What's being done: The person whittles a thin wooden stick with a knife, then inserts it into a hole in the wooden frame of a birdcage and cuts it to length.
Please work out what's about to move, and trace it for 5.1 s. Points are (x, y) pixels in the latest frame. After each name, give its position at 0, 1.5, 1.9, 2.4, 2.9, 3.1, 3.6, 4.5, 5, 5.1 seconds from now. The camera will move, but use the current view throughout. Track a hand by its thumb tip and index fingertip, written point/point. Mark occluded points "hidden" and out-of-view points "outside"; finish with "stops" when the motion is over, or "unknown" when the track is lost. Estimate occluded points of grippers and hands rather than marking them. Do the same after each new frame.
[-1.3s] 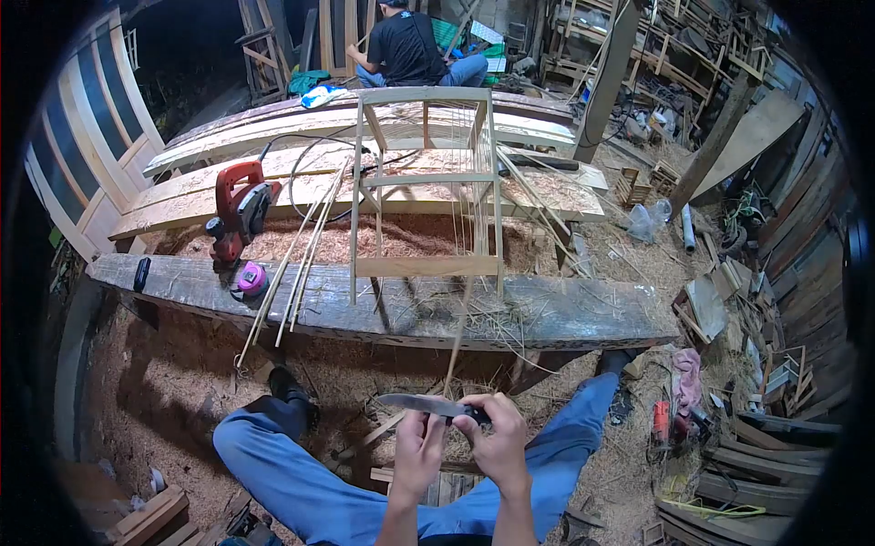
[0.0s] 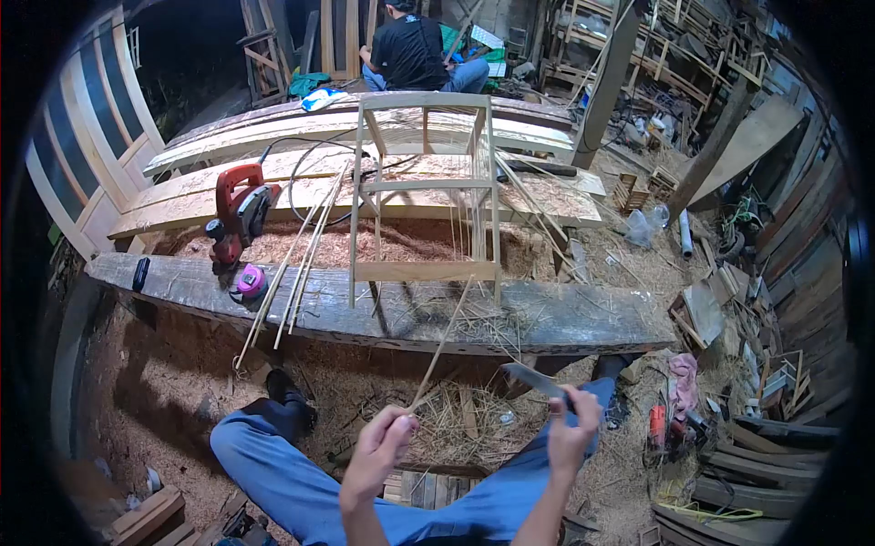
knife with black handle: (543, 384) (474, 395) (466, 400) (467, 389) (478, 389) (546, 369) (482, 384) (449, 414) (536, 372) (495, 384)
thin wooden stick: (440, 349) (437, 341) (460, 350) (491, 380) (495, 385) (484, 413) (445, 351) (466, 363) (395, 350) (414, 349)
left hand: (405, 416)/(415, 422) (420, 395)/(433, 399) (431, 404)/(438, 408) (448, 421)/(452, 414) (455, 424)/(462, 421) (432, 435)/(439, 433) (421, 404)/(432, 410) (434, 419)/(438, 422) (379, 405)/(389, 416) (400, 404)/(408, 414)
right hand: (549, 394)/(560, 388) (481, 407)/(500, 391) (477, 409)/(496, 393) (483, 402)/(495, 383) (496, 400)/(509, 382) (548, 386)/(561, 373) (494, 396)/(504, 382) (461, 419)/(480, 400) (544, 383)/(557, 379) (504, 392)/(519, 384)

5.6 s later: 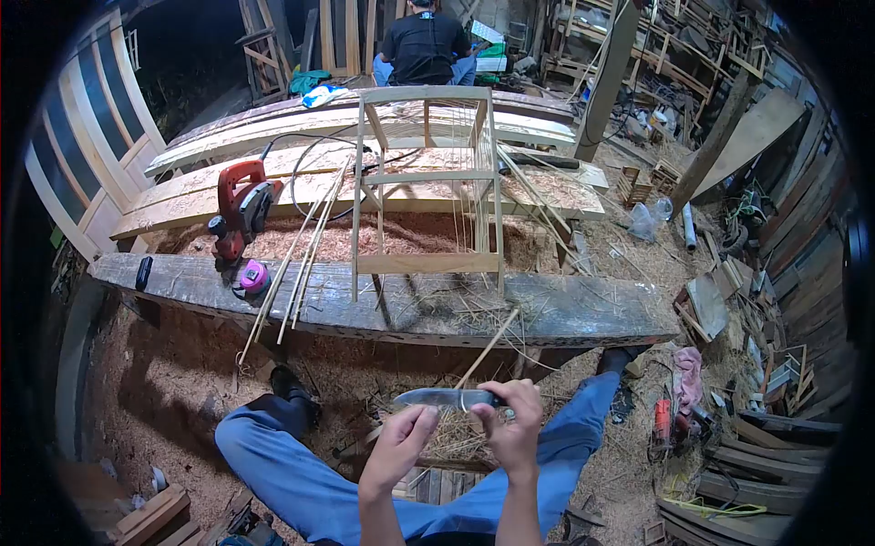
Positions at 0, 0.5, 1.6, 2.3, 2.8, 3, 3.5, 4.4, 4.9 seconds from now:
knife with black handle: (454, 399) (482, 383) (435, 396) (430, 403) (425, 407) (428, 410) (451, 397) (456, 397) (489, 389)
thin wooden stick: (476, 366) (451, 372) (462, 347) (467, 345) (473, 350) (476, 351) (478, 350) (485, 353) (467, 347)
left hand: (434, 405)/(435, 429) (414, 404)/(413, 429) (440, 403)/(445, 400) (444, 403)/(447, 396) (448, 406)/(450, 399) (446, 411)/(449, 402) (447, 404)/(452, 408) (449, 407)/(453, 410) (443, 398)/(448, 407)
right hand: (464, 406)/(482, 386) (497, 393)/(518, 379) (451, 405)/(466, 387) (450, 408)/(463, 388) (449, 411)/(457, 391) (452, 412)/(460, 390) (471, 401)/(484, 382) (482, 397)/(493, 382) (500, 394)/(514, 383)

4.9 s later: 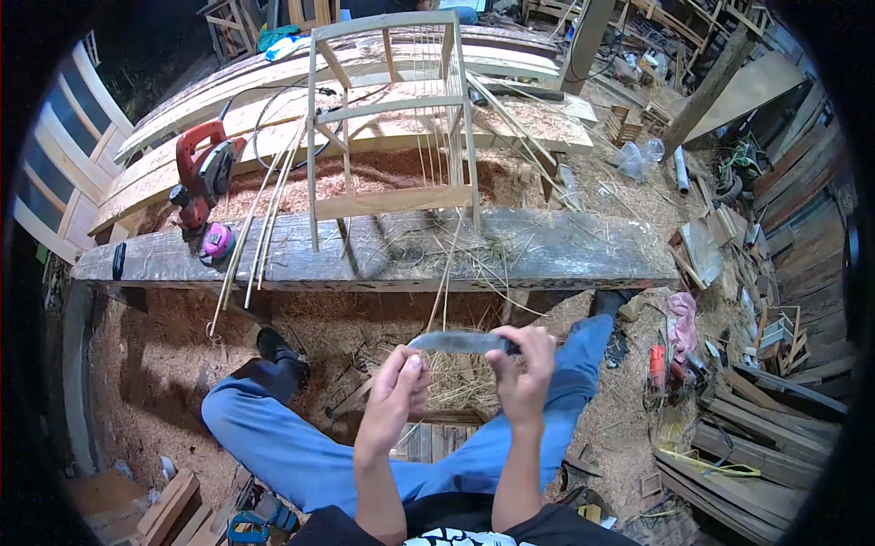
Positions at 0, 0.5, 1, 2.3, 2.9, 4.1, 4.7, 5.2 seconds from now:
knife with black handle: (468, 341) (405, 366) (405, 374) (411, 381) (447, 352) (422, 370) (432, 374) (530, 326)
thin wooden stick: (440, 293) (434, 286) (454, 294) (406, 287) (407, 287) (451, 293) (460, 308) (393, 296)
left hand: (417, 354)/(424, 364) (416, 360)/(421, 358) (425, 371)/(431, 362) (390, 351)/(402, 360) (398, 358)/(407, 355) (423, 371)/(426, 363) (431, 379)/(431, 373) (376, 364)/(379, 369)
right hand: (480, 348)/(496, 333) (422, 374)/(443, 351) (425, 379)/(440, 351) (425, 384)/(442, 359) (458, 360)/(480, 340) (437, 376)/(453, 348) (442, 379)/(464, 351) (533, 335)/(548, 328)

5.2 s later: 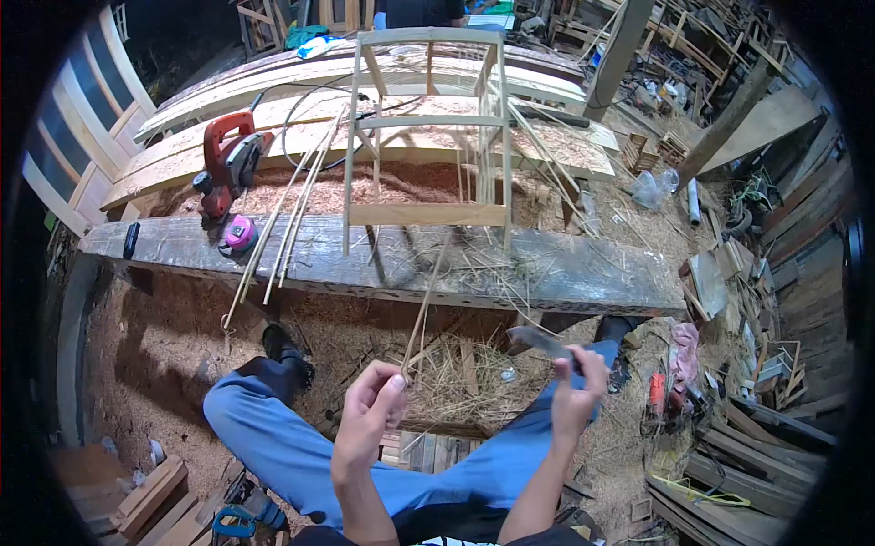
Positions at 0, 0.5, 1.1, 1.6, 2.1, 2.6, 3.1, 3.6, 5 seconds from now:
knife with black handle: (550, 345) (468, 363) (423, 374) (469, 357) (496, 339) (455, 350) (434, 364) (537, 326) (432, 382)
thin wooden stick: (424, 307) (443, 299) (475, 335) (488, 345) (479, 352) (455, 360) (450, 367) (460, 370) (459, 362)
left hand: (401, 372)/(404, 377) (418, 365)/(423, 365) (438, 377)/(441, 369) (452, 378)/(450, 381) (446, 380)/(445, 373) (447, 370)/(453, 360) (445, 373)/(452, 365) (455, 375)/(455, 385) (440, 385)/(451, 368)
right hand: (553, 354)/(565, 349) (475, 372)/(496, 355) (447, 379)/(460, 360) (489, 362)/(507, 346) (510, 351)/(526, 337) (476, 362)/(490, 341) (455, 373)/(469, 351) (532, 347)/(541, 337) (451, 385)/(462, 362)

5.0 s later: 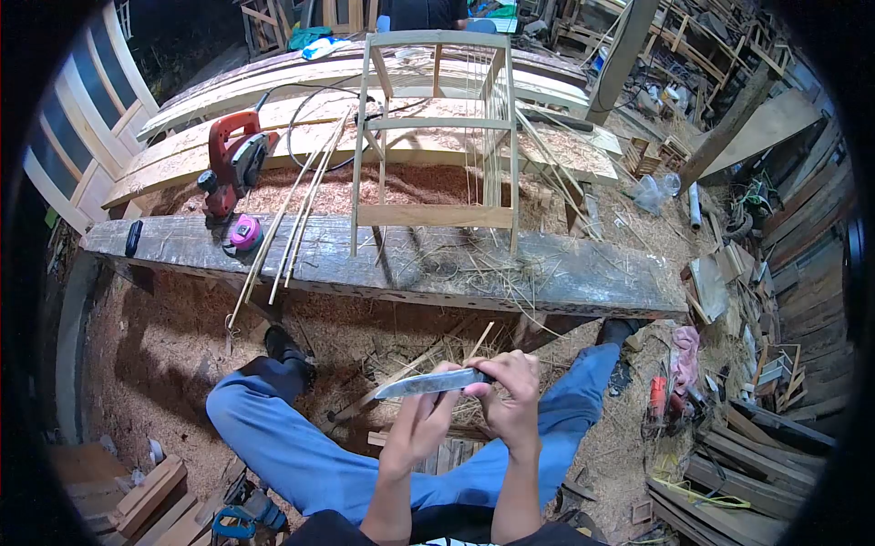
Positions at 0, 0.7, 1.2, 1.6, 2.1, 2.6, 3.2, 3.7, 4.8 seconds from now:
knife with black handle: (440, 382) (578, 335) (427, 373) (477, 352) (432, 371) (437, 375) (460, 356) (428, 368) (457, 364)
thin wooden stick: (466, 363) (418, 357) (450, 361) (446, 369) (458, 358) (463, 358) (449, 343) (462, 351) (460, 351)
left hand: (447, 386)/(458, 369) (414, 367)/(424, 382) (444, 374)/(451, 380) (442, 376)/(448, 382) (447, 375)/(452, 377) (449, 380)/(447, 374) (438, 361)/(446, 353) (449, 376)/(452, 369) (444, 374)/(444, 376)
right hand: (458, 385)/(470, 363) (589, 349)/(591, 345) (448, 382)/(462, 359) (487, 361)/(498, 346) (456, 375)/(469, 355) (457, 381)/(471, 359) (475, 368)/(490, 349) (451, 378)/(466, 359) (476, 371)/(489, 354)

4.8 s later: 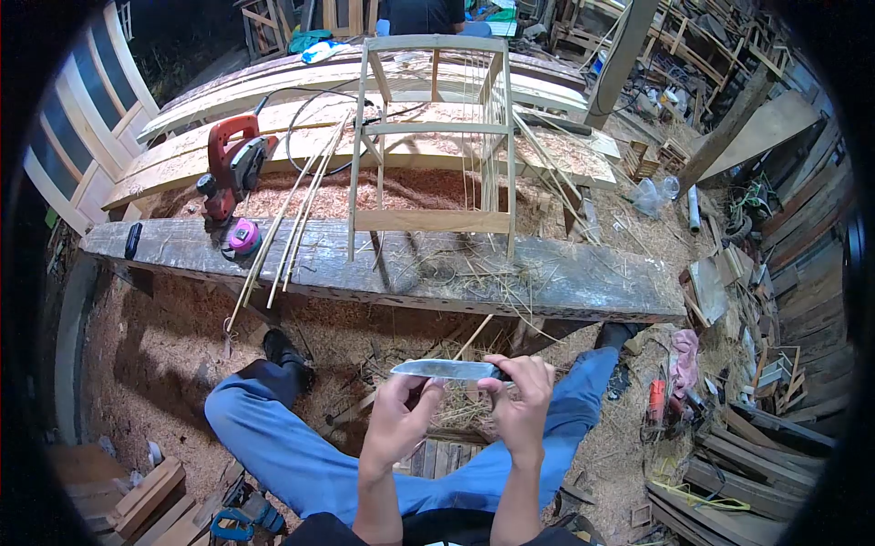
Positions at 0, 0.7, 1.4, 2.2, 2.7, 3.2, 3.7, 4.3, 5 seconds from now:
knife with black handle: (454, 369) (440, 372) (435, 378) (456, 367) (446, 378) (566, 342) (428, 382) (446, 376) (445, 375)
thin wooden stick: (457, 356) (445, 365) (442, 373) (434, 363) (442, 376) (386, 359) (444, 370) (452, 376) (454, 366)
left hand: (440, 379)/(440, 381) (438, 374)/(443, 369) (447, 383)/(450, 366) (428, 367)/(431, 375) (444, 383)/(445, 380) (386, 362)/(396, 372) (440, 379)/(443, 371) (452, 384)/(453, 376) (447, 378)/(446, 375)
right hand: (472, 376)/(485, 359) (455, 381)/(471, 367) (444, 382)/(463, 370) (469, 374)/(480, 362) (455, 384)/(474, 369) (569, 352)/(571, 354) (436, 389)/(457, 351) (454, 383)/(471, 360) (456, 380)/(469, 360)

